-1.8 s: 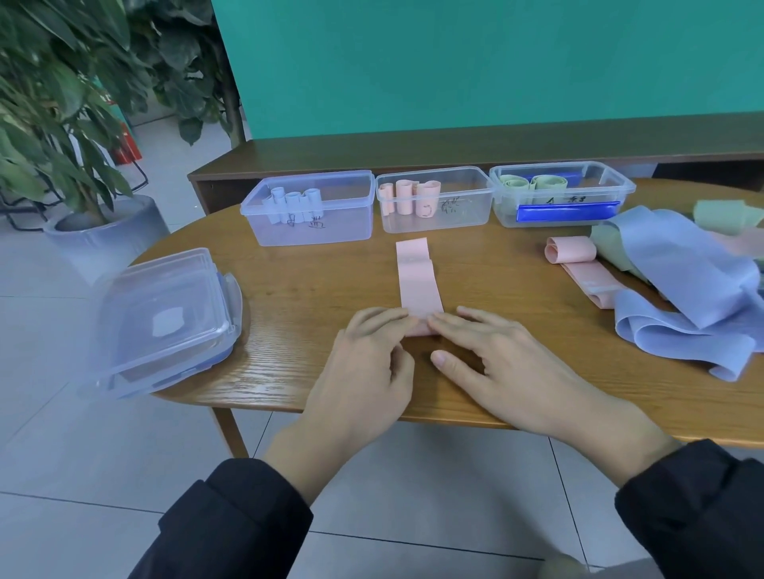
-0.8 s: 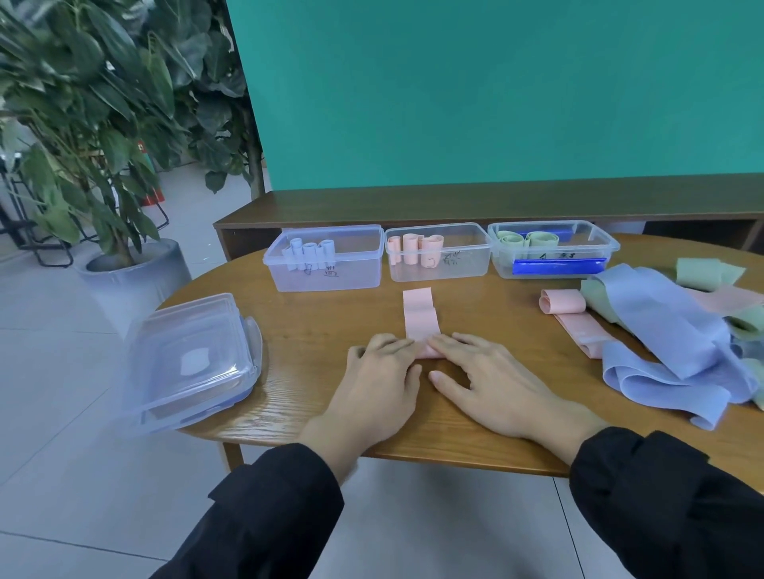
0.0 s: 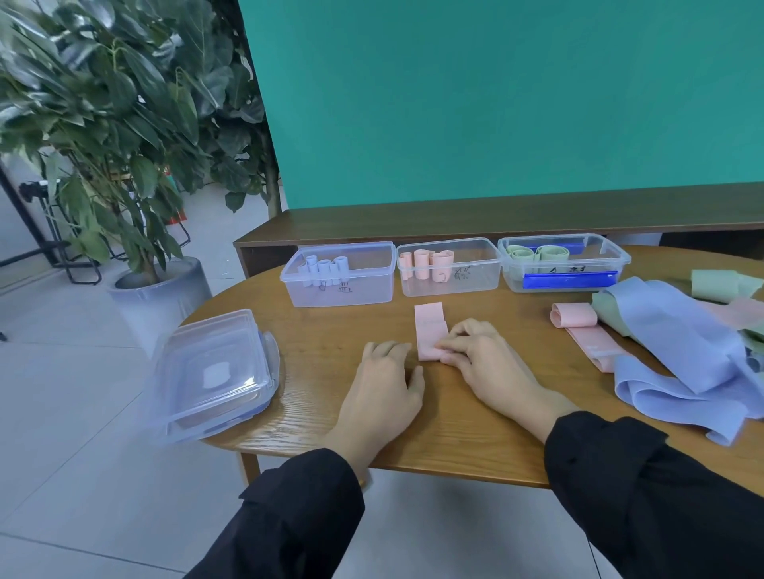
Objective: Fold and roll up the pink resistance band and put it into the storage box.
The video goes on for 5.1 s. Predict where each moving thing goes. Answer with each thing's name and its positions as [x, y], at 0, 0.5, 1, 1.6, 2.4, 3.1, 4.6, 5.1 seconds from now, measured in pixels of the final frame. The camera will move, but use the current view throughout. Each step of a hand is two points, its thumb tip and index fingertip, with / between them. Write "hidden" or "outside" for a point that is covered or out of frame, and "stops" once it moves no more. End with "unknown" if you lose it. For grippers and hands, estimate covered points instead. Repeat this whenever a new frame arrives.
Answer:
pink resistance band: [432, 333] [440, 374] [438, 380] [435, 375] [437, 372] [442, 380] [442, 371] [442, 363]
left hand: [417, 363]/[411, 341] [441, 409]/[442, 395] [438, 414]/[440, 410] [439, 412]/[438, 410] [439, 413]/[437, 410] [436, 406]/[440, 410] [443, 381]/[450, 381] [447, 363]/[444, 362]
right hand: [445, 354]/[435, 345] [455, 406]/[439, 394] [449, 374]/[445, 358] [450, 370]/[441, 327] [429, 337]/[437, 311] [432, 344]/[429, 337] [428, 342]/[435, 341] [429, 341]/[434, 341]

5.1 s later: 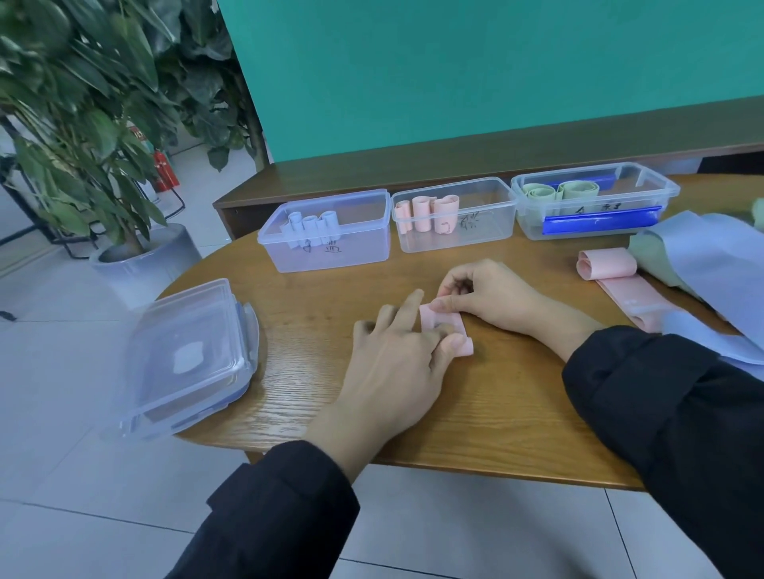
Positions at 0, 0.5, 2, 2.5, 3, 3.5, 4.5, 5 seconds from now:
pink resistance band: [448, 331] [452, 325] [441, 301] [453, 265] [476, 212] [452, 189] [396, 212] [397, 211]
left hand: [454, 332]/[451, 329] [444, 313]/[417, 288] [416, 257]/[402, 261] [457, 257]/[457, 259] [467, 231]/[469, 220] [453, 204]/[446, 195] [377, 219]/[368, 206] [383, 218]/[373, 201]
right hand: [432, 305]/[438, 304] [436, 300]/[440, 300] [441, 302]/[437, 294] [456, 269]/[456, 256] [481, 226]/[483, 229] [472, 195]/[480, 191] [408, 213]/[404, 206] [414, 211]/[408, 201]

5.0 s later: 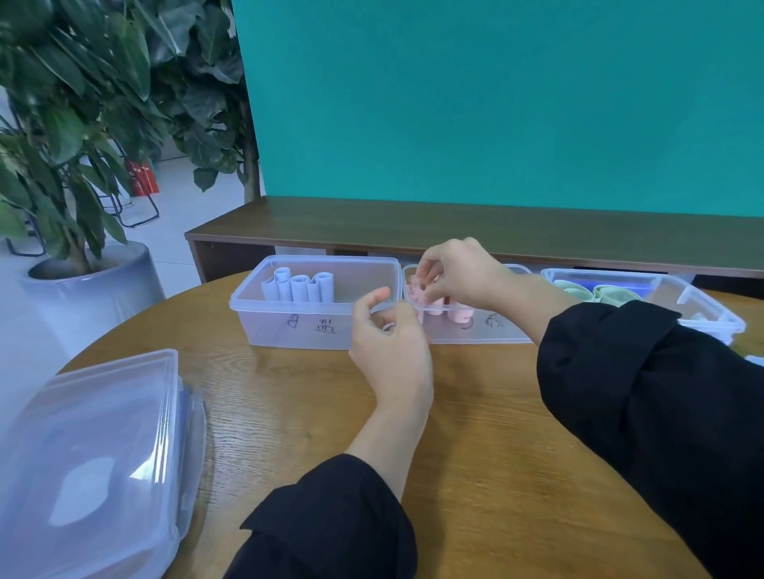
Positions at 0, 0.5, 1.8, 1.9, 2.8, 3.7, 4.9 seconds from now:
pink resistance band: [692, 443] [692, 443] [475, 546] [482, 544] [497, 539] outside [487, 532]
left hand: [400, 308]/[391, 286] [504, 365]/[503, 342] [492, 443]/[472, 477] [502, 447]/[481, 445] [487, 417]/[489, 426] unknown
right hand: [430, 294]/[424, 281] [560, 349]/[572, 350] [517, 488]/[510, 430] [527, 468]/[517, 421] [563, 489]/[552, 408] unknown

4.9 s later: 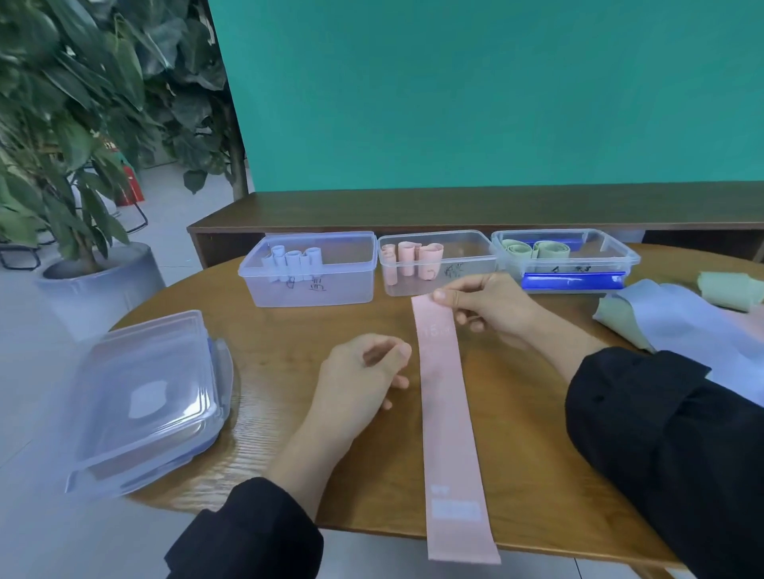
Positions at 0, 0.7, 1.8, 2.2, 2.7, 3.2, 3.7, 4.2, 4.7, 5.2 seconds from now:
pink resistance band: [448, 420] [445, 405] [450, 415] [447, 415] [447, 415] [446, 416] [446, 413] [448, 409] [444, 404] [444, 402]
left hand: [400, 345]/[404, 344] [420, 381]/[423, 373] [449, 537]/[440, 529] [447, 516]/[432, 513] [443, 519]/[446, 518] [445, 512]/[440, 516] [439, 492]/[452, 501] [453, 535]/[442, 475] [475, 537]/[438, 463] [477, 531]/[442, 432]
right hand: [434, 296]/[434, 298] [442, 336]/[448, 319] [483, 539]/[493, 530] [477, 521]/[497, 517] [482, 534]/[467, 531] [481, 532]/[482, 531] [474, 504]/[486, 496] [479, 482]/[480, 483] [489, 507]/[458, 472] [486, 519]/[449, 438]

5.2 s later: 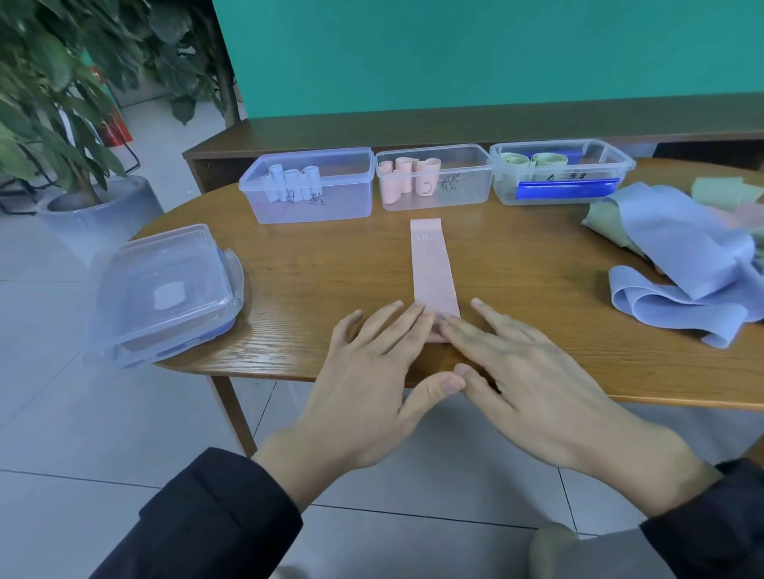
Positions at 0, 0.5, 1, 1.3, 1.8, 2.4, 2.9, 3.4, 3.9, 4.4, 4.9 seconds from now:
pink resistance band: [432, 278] [435, 271] [433, 267] [432, 262] [431, 255] [433, 250] [435, 246] [434, 237] [436, 232] [437, 227] [438, 223]
left hand: [455, 368]/[432, 310] [449, 354]/[430, 311] [449, 326]/[413, 277] [459, 340]/[441, 298] [454, 311]/[435, 280] [457, 300]/[438, 269] [463, 292]/[449, 271] [452, 265]/[444, 257] [457, 262]/[443, 261] [453, 247]/[442, 251] [455, 241]/[442, 243]
right hand: [464, 362]/[437, 313] [446, 349]/[437, 296] [446, 329]/[430, 292] [439, 323]/[434, 279] [454, 318]/[435, 279] [451, 298]/[435, 268] [452, 292]/[430, 265] [452, 287]/[436, 252] [449, 277]/[433, 247] [443, 275]/[432, 241] [443, 267]/[432, 236]

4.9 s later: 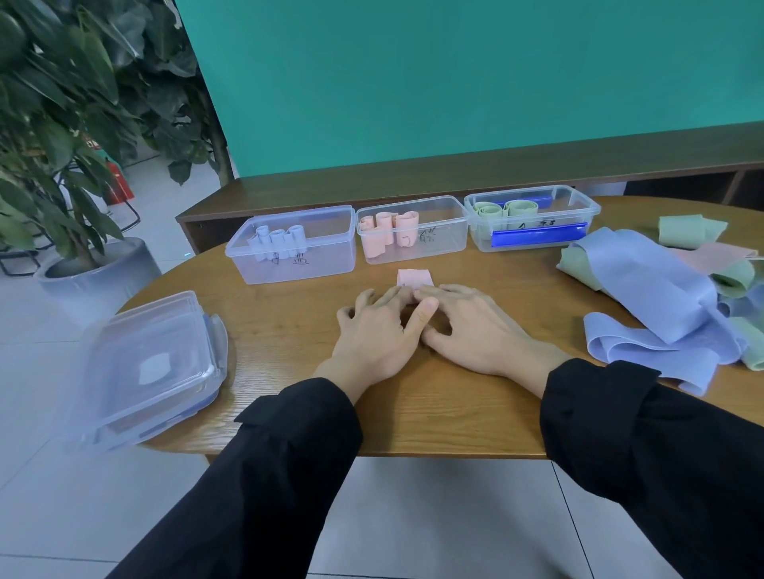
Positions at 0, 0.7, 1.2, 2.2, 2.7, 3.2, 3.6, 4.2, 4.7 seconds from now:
pink resistance band: [414, 281] [409, 292] [412, 350] [408, 344] [410, 354] [410, 351] [416, 346] [412, 345] [413, 337]
left hand: [430, 299]/[421, 298] [417, 309]/[385, 293] [396, 365]/[406, 355] [394, 373]/[407, 353] [402, 375]/[415, 363] [391, 359]/[410, 356] [413, 347]/[420, 333] [404, 336]/[400, 339] [394, 344]/[405, 332]
right hand: [421, 324]/[411, 292] [429, 300]/[418, 291] [418, 369]/[414, 355] [395, 318]/[397, 314] [388, 329]/[393, 322] [388, 331]/[391, 323] [388, 329]/[392, 323] [394, 328]/[393, 324] [391, 317]/[391, 318]

